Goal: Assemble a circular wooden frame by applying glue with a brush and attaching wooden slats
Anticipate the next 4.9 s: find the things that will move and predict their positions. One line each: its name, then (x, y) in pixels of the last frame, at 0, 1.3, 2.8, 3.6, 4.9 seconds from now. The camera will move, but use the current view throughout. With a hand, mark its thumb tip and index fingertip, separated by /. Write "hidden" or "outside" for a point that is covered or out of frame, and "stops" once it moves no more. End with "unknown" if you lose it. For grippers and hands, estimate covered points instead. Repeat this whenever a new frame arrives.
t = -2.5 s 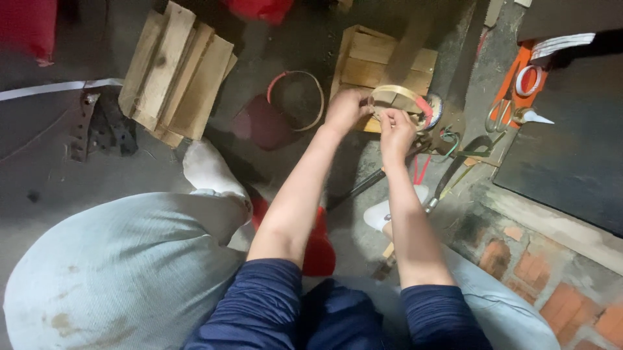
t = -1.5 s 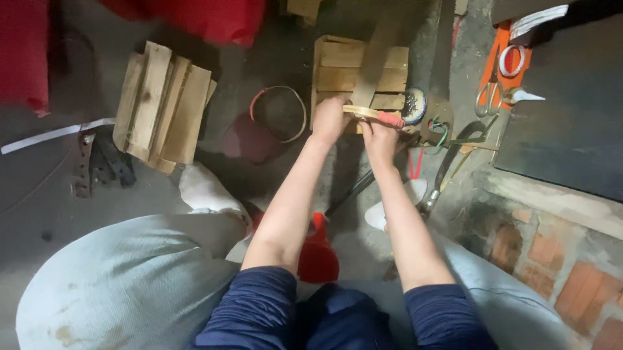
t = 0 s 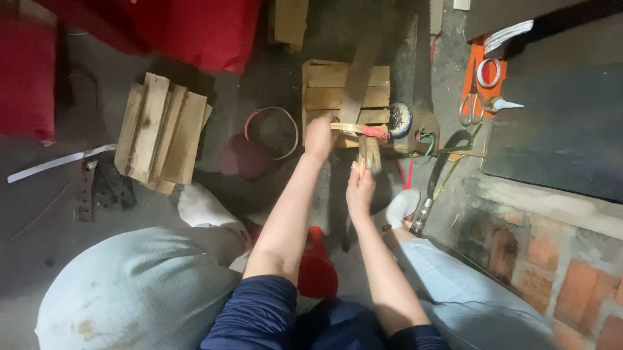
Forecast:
claw hammer: (362, 173) (358, 173) (388, 171) (382, 165) (394, 175)
right hand: (355, 165)/(357, 172) (354, 162)/(351, 170) (369, 166)/(376, 159) (370, 150)/(375, 151) (380, 166)/(384, 162)

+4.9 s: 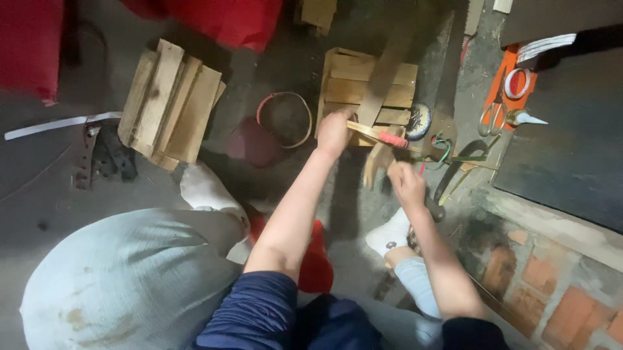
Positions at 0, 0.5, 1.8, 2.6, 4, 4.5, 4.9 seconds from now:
claw hammer: (404, 181) (396, 182) (405, 208) (404, 190) stops
right hand: (390, 170)/(395, 166) (380, 170)/(386, 167) (369, 201)/(376, 193) (368, 143)/(365, 146) (335, 167)/(337, 172) (339, 169)/(340, 167) (374, 139)/(376, 134)

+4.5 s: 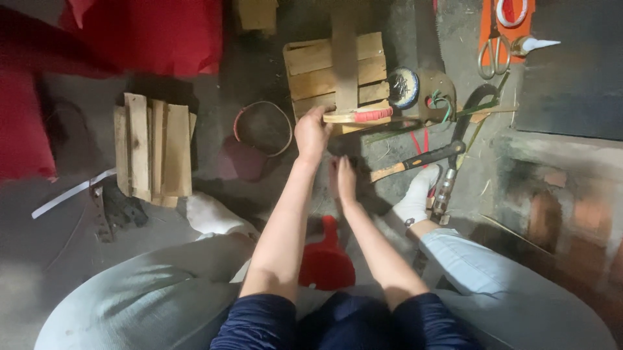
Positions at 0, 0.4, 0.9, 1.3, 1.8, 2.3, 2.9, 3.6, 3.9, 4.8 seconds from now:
claw hammer: (406, 165) (406, 165) (406, 165) (406, 165) (406, 165) (406, 165) (406, 165) (414, 170) (415, 182) (391, 141)
left hand: (332, 121)/(333, 110) (335, 121)/(336, 107) (339, 120)/(339, 111) (344, 118)/(339, 109) (346, 120)/(340, 110) (347, 116)/(343, 107) (346, 116)/(344, 115) stops
right hand: (334, 160)/(334, 157) (358, 120)/(358, 114) (352, 116)/(357, 112) (348, 115)/(351, 113) (350, 114)/(351, 114) (348, 112)/(351, 109) (350, 119)/(357, 114) (387, 179)/(386, 172) (392, 180)/(390, 167) (371, 132)/(369, 126)

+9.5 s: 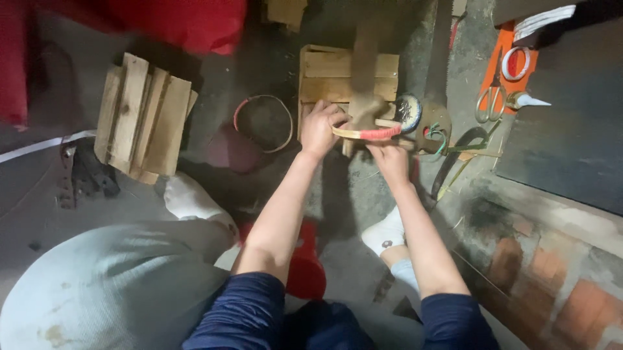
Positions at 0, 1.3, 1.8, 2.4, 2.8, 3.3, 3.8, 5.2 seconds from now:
bamboo hoop with red wrapping: (366, 130) (345, 94) (368, 85) (375, 95) (376, 99) (373, 112) (367, 126) (362, 132)
claw hammer: (387, 159) (383, 204) (377, 203) stops
long flat wooden slat: (363, 75) (362, 61) (364, 69) (363, 73) (366, 72) (370, 66) (362, 78) (346, 73)
left hand: (350, 125)/(348, 124) (336, 103)/(340, 101) (350, 117)/(348, 100) (365, 124)/(362, 114) (363, 124)/(359, 117) (354, 126)/(348, 104) (346, 128)/(346, 111) (348, 114)/(340, 108)
right hand: (373, 145)/(380, 150) (355, 179)/(359, 180) (389, 98)/(381, 98) (389, 110)/(379, 109) (386, 115)/(377, 112) (366, 122)/(370, 115) (381, 131)/(382, 129) (378, 134)/(383, 132)

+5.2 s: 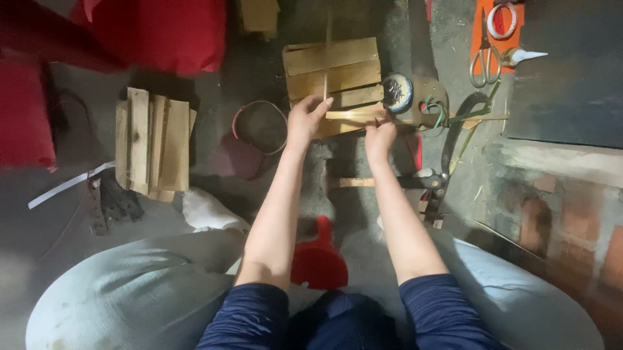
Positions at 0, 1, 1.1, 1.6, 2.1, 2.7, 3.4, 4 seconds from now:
long flat wooden slat: (327, 63) (324, 62) (325, 62) (329, 70) (336, 77) stops
left hand: (334, 99)/(327, 96) (318, 100)/(320, 104) (317, 102)/(319, 104) (334, 124)/(328, 107) (336, 132)/(328, 122) (324, 124)/(324, 120) stops
right hand: (372, 116)/(376, 114) (370, 117)/(380, 110) (369, 117)/(380, 110) (382, 116)/(385, 110) (377, 123)/(375, 112) (373, 120)/(374, 113) (356, 174)/(367, 164) (366, 181)/(373, 174)

